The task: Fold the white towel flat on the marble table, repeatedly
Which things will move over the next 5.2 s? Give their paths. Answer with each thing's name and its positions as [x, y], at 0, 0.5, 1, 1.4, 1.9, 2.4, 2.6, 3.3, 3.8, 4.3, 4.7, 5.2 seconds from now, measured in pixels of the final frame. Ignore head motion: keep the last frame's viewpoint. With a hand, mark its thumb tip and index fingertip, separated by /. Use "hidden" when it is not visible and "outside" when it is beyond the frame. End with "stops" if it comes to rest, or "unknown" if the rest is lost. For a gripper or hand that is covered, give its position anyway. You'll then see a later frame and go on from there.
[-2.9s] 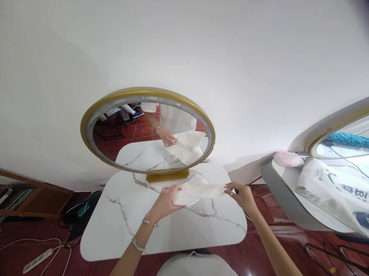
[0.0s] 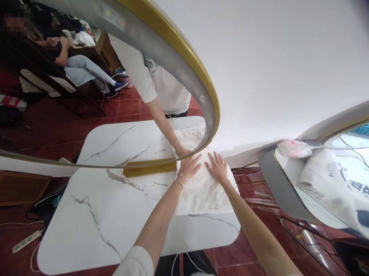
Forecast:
white towel: [203, 188] [204, 221] [204, 184] [205, 210] [202, 212] [173, 214] [162, 214] [120, 217] [104, 197] [80, 251] [110, 230] [127, 240]
left hand: [200, 165]/[201, 156] [201, 207]/[203, 191] [207, 165]/[208, 156] [203, 235]/[203, 216] [180, 180]/[175, 177] [170, 185]/[171, 173] [156, 187]/[158, 176] [113, 193]/[112, 181] [102, 171]/[99, 163] [69, 236]/[53, 228] [103, 214]/[92, 204] [117, 231]/[111, 217]
right hand: [206, 163]/[209, 154] [211, 229]/[212, 211] [208, 179]/[208, 167] [213, 209]/[215, 194] [212, 208]/[220, 194] [176, 191]/[180, 178] [167, 190]/[170, 177] [124, 194]/[124, 179] [108, 173]/[116, 166] [75, 259]/[68, 230] [113, 223]/[104, 211] [130, 234]/[119, 226]

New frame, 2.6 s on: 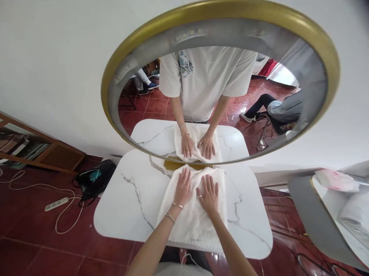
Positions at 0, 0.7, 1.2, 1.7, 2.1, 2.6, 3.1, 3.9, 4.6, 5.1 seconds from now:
white towel: [194, 209] [158, 201] [141, 180] [126, 221] [150, 210] [163, 223] [181, 217] [207, 233] [240, 228] [217, 228]
left hand: [190, 182]/[193, 173] [152, 179]/[153, 168] [143, 157]/[140, 150] [116, 206]/[107, 195] [143, 195]/[137, 184] [154, 213]/[152, 199] [171, 199]/[168, 187] [198, 219]/[195, 204] [237, 209]/[237, 196] [202, 191]/[200, 181]
right hand: [199, 188]/[204, 177] [161, 182]/[164, 168] [148, 160]/[153, 155] [121, 226]/[118, 200] [151, 204]/[146, 192] [165, 219]/[157, 209] [180, 209]/[174, 196] [213, 228]/[201, 218] [244, 220]/[240, 209] [222, 224]/[227, 209]

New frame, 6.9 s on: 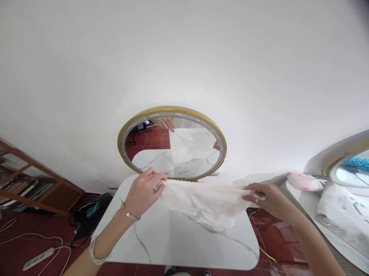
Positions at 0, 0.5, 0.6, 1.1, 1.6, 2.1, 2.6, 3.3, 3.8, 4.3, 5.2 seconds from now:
white towel: [206, 202] [199, 143] [198, 142] [204, 136] [198, 137] [171, 129] [197, 133] [197, 167] [194, 161] [182, 179] [173, 183]
left hand: [161, 180]/[165, 182] [184, 114]/[187, 112] [198, 124]/[200, 112] [214, 111]/[218, 114] [212, 123]/[202, 120] [159, 110]/[158, 105] [202, 130]/[208, 125] [186, 166]/[190, 166] [180, 163]/[182, 162] [172, 179]/[168, 174] unknown
right hand: [241, 195]/[244, 195] [235, 141]/[240, 143] [226, 144]/[236, 142] [221, 141]/[225, 138] [222, 134]/[222, 131] [183, 109]/[179, 105] [216, 138]/[219, 135] [205, 166]/[205, 170] [202, 160]/[200, 162] [186, 160]/[185, 159] [175, 179]/[167, 180]

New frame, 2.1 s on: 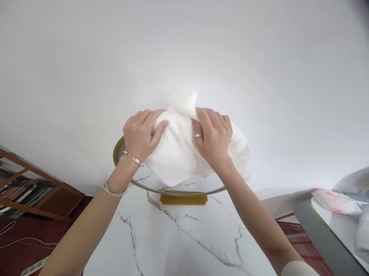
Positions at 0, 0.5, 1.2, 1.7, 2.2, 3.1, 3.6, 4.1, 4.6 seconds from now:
white towel: [184, 146] [215, 147] [211, 185] [207, 177] [192, 197] [180, 200] [169, 188] [157, 171] [174, 200]
left hand: [169, 121]/[167, 113] [225, 147]/[233, 140] [198, 184]/[203, 186] [191, 180]/[193, 179] [178, 195]/[174, 187] unknown
right hand: [203, 120]/[196, 114] [240, 155]/[243, 150] [220, 183]/[219, 187] [216, 176]/[214, 178] [198, 177]/[196, 175] [183, 195]/[174, 196] [176, 184]/[163, 184] [160, 168]/[142, 164] [171, 199]/[165, 201]

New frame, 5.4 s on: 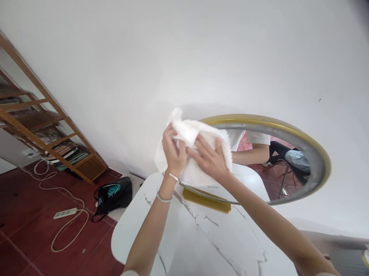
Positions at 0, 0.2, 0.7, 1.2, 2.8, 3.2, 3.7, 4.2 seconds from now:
white towel: [193, 151] [232, 137] [200, 149] [200, 197] [240, 177] [277, 173] [242, 220] [239, 231]
left hand: [182, 138]/[178, 130] [250, 128]/[247, 121] [186, 144]/[181, 137] [187, 189]/[184, 185] [225, 179]/[218, 171] [272, 174]/[263, 160] [224, 227]/[229, 225] [232, 241]/[238, 245]
right hand: [198, 154]/[184, 148] [233, 150]/[233, 139] [200, 153]/[193, 147] [194, 184]/[190, 182] [244, 184]/[232, 182] [275, 178]/[268, 169] [244, 238]/[235, 230] [250, 231]/[244, 222]

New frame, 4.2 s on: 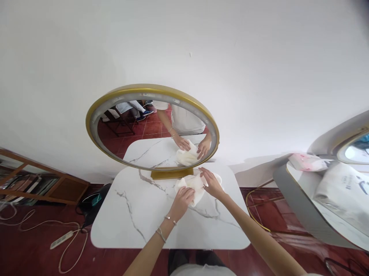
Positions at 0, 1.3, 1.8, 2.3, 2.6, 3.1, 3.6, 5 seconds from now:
white towel: [196, 187] [196, 190] [197, 191] [204, 233] [206, 217] [203, 207] [207, 198] [214, 225]
left hand: [190, 196]/[196, 197] [171, 197]/[171, 198] [157, 190]/[156, 188] [144, 220]/[141, 225] [170, 180]/[173, 175] [190, 190]/[188, 179] [195, 178]/[194, 169] [209, 222]/[211, 208]
right hand: [205, 183]/[199, 179] [220, 181]/[222, 181] [238, 182]/[238, 179] unknown

